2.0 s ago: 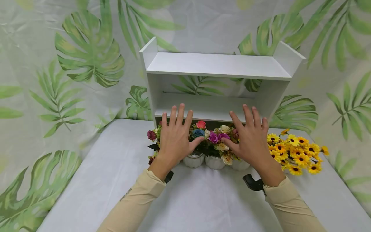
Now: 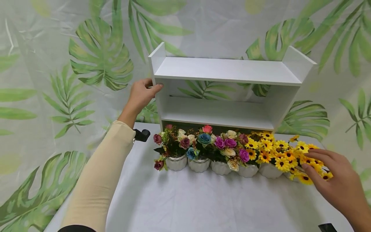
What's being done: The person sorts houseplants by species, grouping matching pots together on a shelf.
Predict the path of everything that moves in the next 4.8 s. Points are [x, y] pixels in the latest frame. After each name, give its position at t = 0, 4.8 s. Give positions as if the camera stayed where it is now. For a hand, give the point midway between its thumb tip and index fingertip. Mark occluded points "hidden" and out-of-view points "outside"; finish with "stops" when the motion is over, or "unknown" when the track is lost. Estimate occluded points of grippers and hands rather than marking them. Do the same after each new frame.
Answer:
sunflowers in white pot with twine: [305, 164] [280, 31]
right hand: [306, 158] [272, 32]

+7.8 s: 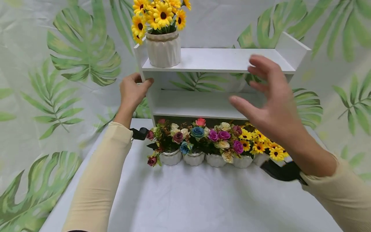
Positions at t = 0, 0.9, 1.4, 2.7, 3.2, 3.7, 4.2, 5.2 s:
sunflowers in white ribbed pot: [270, 152] [270, 152] [274, 151] [286, 150] [321, 138] [341, 119] [310, 53] [234, 23]
right hand: [242, 81] [280, 165] [265, 147] [277, 144] [316, 135] [347, 111] [301, 58] [229, 28]

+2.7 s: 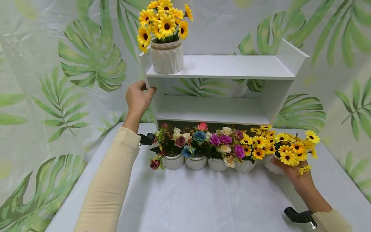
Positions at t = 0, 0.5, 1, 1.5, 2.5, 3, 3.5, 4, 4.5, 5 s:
sunflowers in white ribbed pot: [287, 154] [322, 142] [340, 123] [305, 60] [233, 31] [218, 34] [214, 35] [209, 38] stops
right hand: [279, 148] [318, 139] [346, 115] [298, 64] [229, 36] [216, 38] [211, 40] [209, 42] [225, 45] [267, 123]

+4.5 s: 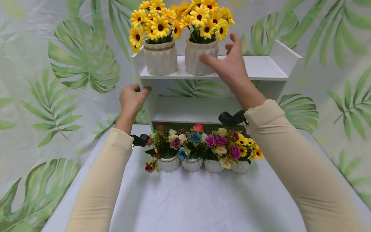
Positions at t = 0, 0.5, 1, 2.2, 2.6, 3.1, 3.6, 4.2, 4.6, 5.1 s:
sunflowers in white faceted pot: [245, 153] [245, 153] [245, 153] [246, 152] [246, 152] [246, 151] [252, 152] [303, 132] [320, 92] [307, 59]
right hand: [219, 46] [262, 123] [268, 174] [244, 153] [242, 151] [242, 151] [250, 150] [293, 132] [313, 93] [292, 69]

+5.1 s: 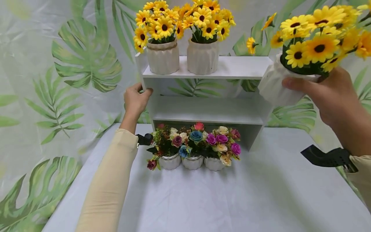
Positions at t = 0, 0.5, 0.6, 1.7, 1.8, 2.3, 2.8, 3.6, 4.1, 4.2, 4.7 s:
sunflowers in white faceted pot: [304, 59] [299, 30] [296, 27] [255, 36] stops
right hand: [291, 68] [291, 40] [289, 38] [256, 41] [256, 42] [257, 44] [264, 49] [261, 134] [243, 152] [237, 155] [227, 156]

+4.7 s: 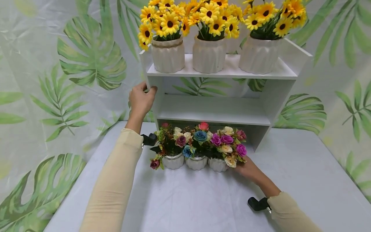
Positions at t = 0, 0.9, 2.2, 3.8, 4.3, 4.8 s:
purple and cream roses in white pot: [225, 149] [225, 149] [275, 132] [248, 102] [249, 100] [248, 96]
right hand: [232, 157] [220, 152] [268, 134] [247, 101] [250, 95] [250, 92]

